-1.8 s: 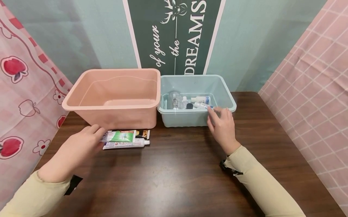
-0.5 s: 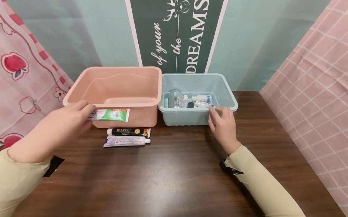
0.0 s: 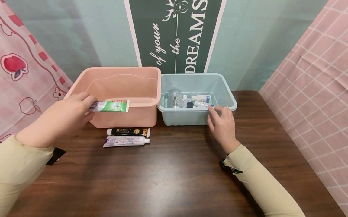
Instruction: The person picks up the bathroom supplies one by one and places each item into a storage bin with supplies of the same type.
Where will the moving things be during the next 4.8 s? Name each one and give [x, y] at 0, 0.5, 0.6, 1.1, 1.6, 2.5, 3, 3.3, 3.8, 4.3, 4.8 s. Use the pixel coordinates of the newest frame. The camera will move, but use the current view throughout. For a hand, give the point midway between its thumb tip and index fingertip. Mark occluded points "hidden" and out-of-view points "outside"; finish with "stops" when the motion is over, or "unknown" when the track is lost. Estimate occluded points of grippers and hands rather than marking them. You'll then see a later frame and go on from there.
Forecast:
green and white toothpaste tube: [108, 106] [111, 98] [112, 96] [112, 92] [117, 86] [123, 82] [124, 77] [127, 77] [127, 72] [125, 71] [128, 70]
left hand: [92, 109] [97, 100] [98, 98] [98, 93] [104, 88] [113, 82] [115, 78] [118, 77] [117, 72] [116, 70] [119, 70]

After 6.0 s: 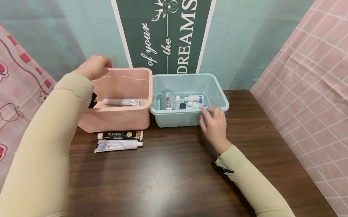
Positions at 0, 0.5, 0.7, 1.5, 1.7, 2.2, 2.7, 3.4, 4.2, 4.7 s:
left hand: [109, 67] [107, 63] [106, 63] [104, 72] [105, 77] [110, 86] [110, 90] [108, 96] [104, 105] [103, 113]

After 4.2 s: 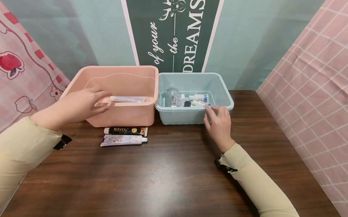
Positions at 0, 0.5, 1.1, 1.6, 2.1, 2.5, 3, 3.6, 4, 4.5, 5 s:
left hand: [112, 102] [112, 110] [116, 115] [117, 117] [124, 126] [124, 132] [125, 137] [128, 142] [129, 143] [129, 142] [127, 141]

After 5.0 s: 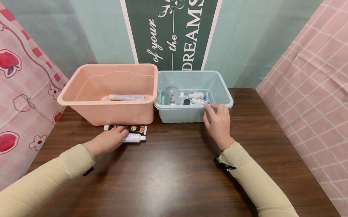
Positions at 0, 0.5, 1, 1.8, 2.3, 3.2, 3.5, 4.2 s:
white and blue toothpaste tube: [124, 138] [120, 132] [118, 124] [113, 116] [111, 111] [107, 100] [108, 99] [110, 93]
left hand: [126, 138] [120, 132] [116, 125] [110, 117] [107, 111] [100, 102] [103, 99] [107, 93]

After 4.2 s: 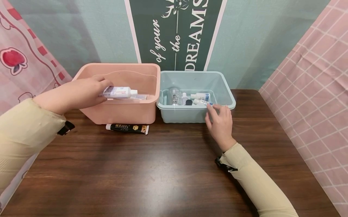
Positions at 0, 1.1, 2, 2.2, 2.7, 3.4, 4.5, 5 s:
white and blue toothpaste tube: [114, 92] [123, 84] [132, 76] [131, 75] [132, 72] [131, 71] [129, 69] [132, 70]
left hand: [111, 93] [121, 85] [129, 78] [129, 76] [131, 72] [129, 70] [127, 67] [128, 70]

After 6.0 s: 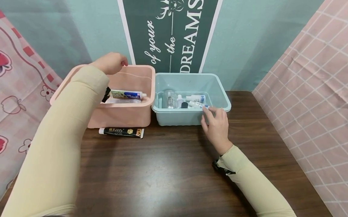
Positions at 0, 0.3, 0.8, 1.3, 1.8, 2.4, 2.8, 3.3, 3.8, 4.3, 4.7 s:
left hand: [125, 63] [124, 63] [122, 63] [119, 68] [115, 72] [116, 80] [114, 83] [109, 88] [108, 89] [106, 94] [108, 101]

